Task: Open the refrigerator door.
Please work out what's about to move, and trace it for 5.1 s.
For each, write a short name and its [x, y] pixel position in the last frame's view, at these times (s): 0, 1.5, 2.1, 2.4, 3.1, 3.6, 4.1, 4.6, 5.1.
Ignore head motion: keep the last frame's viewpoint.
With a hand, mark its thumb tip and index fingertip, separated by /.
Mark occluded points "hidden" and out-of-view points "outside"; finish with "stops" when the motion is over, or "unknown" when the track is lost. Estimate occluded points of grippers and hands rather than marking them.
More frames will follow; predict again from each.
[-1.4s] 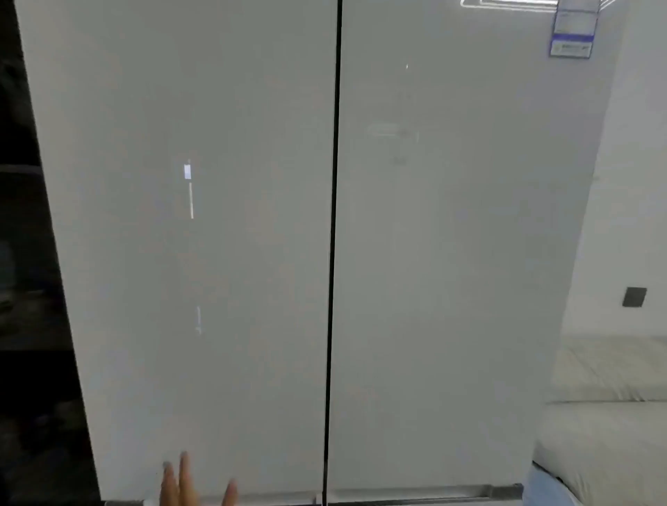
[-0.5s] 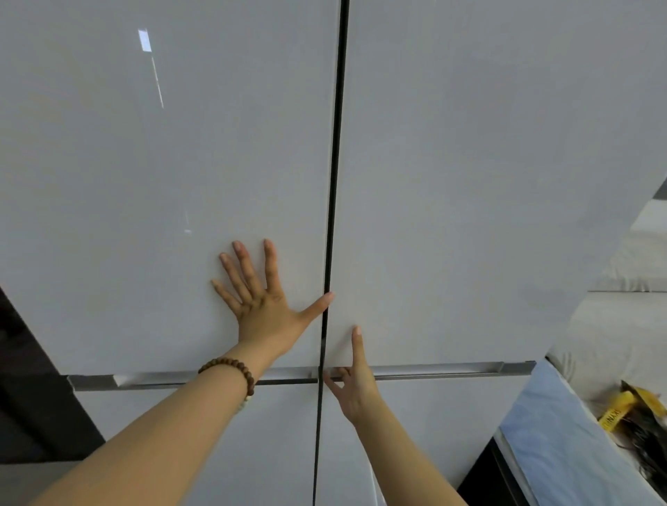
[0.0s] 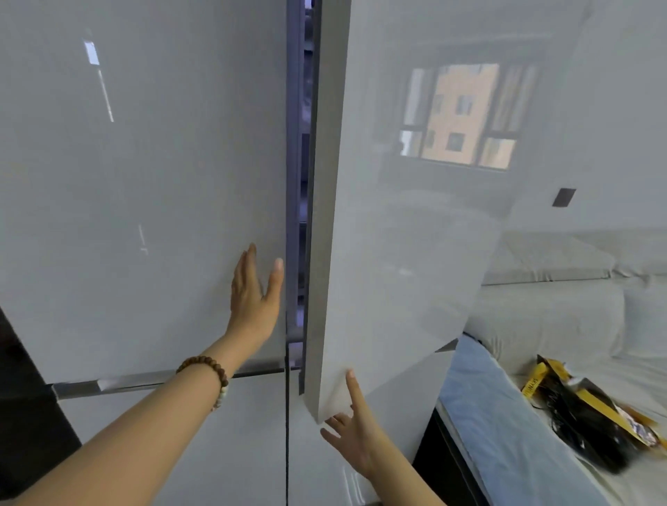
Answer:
white right refrigerator door: [427, 167] outside outside stops
white left refrigerator door: [146, 167] [146, 167] [146, 167] [146, 167] [146, 225] [133, 254] outside hidden hidden
left hand: [278, 261]/[253, 241] outside [310, 328]/[283, 289] [219, 325]/[195, 287] [240, 343]/[210, 306] [220, 397]/[176, 355] outside unknown
right hand: [342, 373]/[334, 390] outside [404, 335]/[400, 297] [287, 346]/[302, 340] [257, 333]/[250, 351] [233, 453]/[233, 448] [196, 401]/[192, 366] outside unknown

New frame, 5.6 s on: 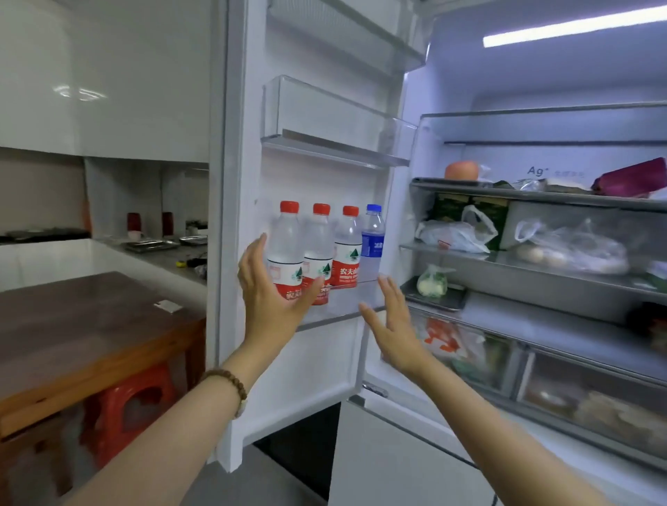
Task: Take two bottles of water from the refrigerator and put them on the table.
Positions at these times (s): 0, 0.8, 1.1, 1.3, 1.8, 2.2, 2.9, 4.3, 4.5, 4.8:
green-capped water bottle: outside outside outside outside outside outside [554, 385] outside outside outside
left hand: [323, 273]/[264, 233] outside outside outside outside outside [616, 249]/[611, 256] outside outside outside

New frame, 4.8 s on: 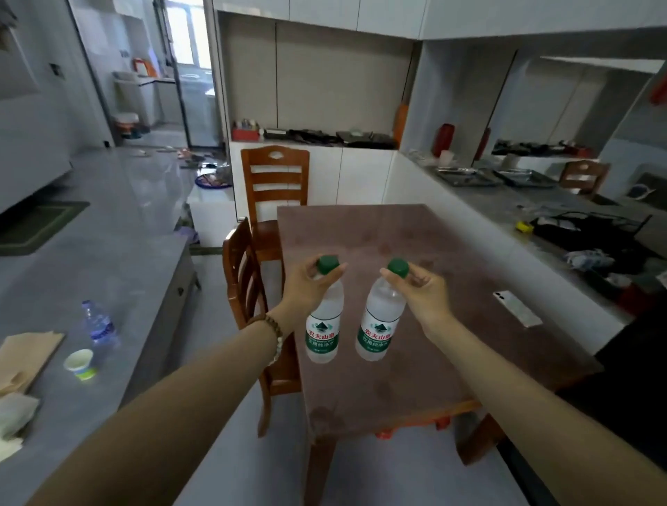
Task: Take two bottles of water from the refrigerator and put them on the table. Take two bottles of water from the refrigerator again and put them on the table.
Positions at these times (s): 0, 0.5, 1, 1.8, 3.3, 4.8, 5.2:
green-capped water bottle: [381, 313] [364, 312] [361, 311] stops
green-capped water bottle: [324, 312] [331, 315] [332, 315] [332, 294] stops
left hand: [346, 266]/[339, 259] [347, 278]/[340, 273] [351, 277]/[349, 272] [460, 253]/[452, 253] unknown
right hand: [381, 274]/[387, 263] [363, 281]/[366, 274] [357, 285]/[361, 274] [554, 296]/[572, 281] unknown

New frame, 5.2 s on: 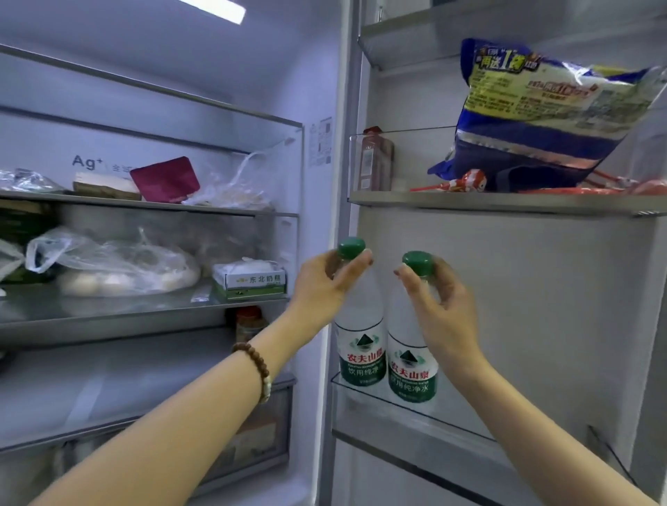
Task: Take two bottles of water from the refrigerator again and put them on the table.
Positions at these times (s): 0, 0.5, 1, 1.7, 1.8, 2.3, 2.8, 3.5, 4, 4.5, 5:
green-capped water bottle: [413, 339] outside hidden hidden hidden hidden hidden hidden hidden hidden hidden
right hand: [400, 267]/[399, 264] outside unknown

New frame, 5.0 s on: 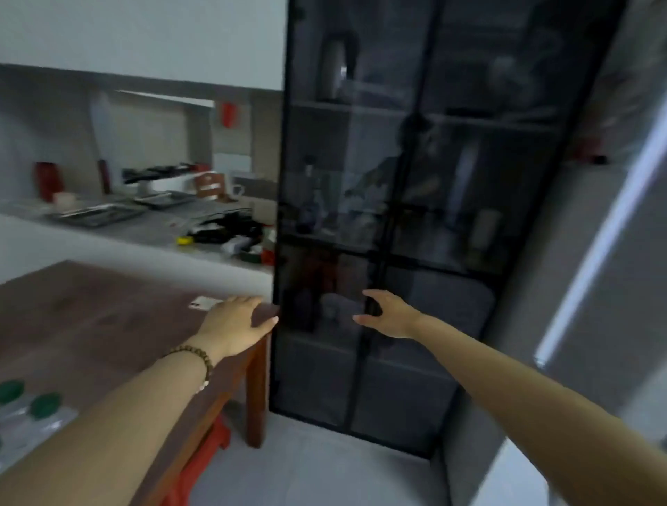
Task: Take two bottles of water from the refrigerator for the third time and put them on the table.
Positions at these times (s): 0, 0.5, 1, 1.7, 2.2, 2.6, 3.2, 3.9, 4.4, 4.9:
left hand: [279, 315]/[267, 294] outside outside outside outside outside outside outside unknown
right hand: [351, 315]/[361, 288] outside outside outside outside outside outside outside outside outside

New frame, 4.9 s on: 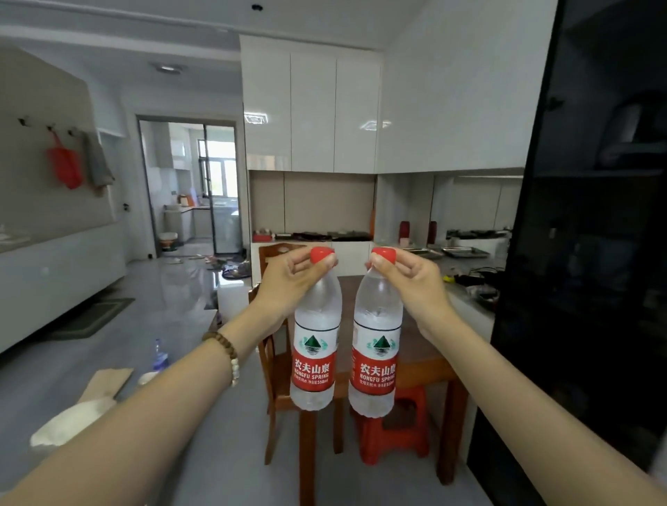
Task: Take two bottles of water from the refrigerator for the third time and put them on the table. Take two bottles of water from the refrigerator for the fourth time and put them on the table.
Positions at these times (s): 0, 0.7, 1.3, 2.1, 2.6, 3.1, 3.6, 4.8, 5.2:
red-capped water bottle: [316, 331] [342, 279] [348, 287] [345, 302] [345, 302] [346, 302] hidden hidden hidden
red-capped water bottle: [376, 334] [364, 279] [363, 289] [358, 301] [357, 301] [359, 301] hidden hidden hidden
left hand: [334, 259]/[337, 248] [348, 255]/[347, 249] [353, 275]/[351, 272] [348, 296]/[345, 291] [346, 297]/[344, 292] [363, 277]/[361, 277] [448, 281]/[458, 274] unknown
right hand: [372, 258]/[370, 249] [361, 253]/[362, 248] [361, 277]/[362, 272] [353, 294]/[355, 289] [353, 297]/[355, 291] [381, 288]/[385, 285] [470, 298]/[500, 291] unknown

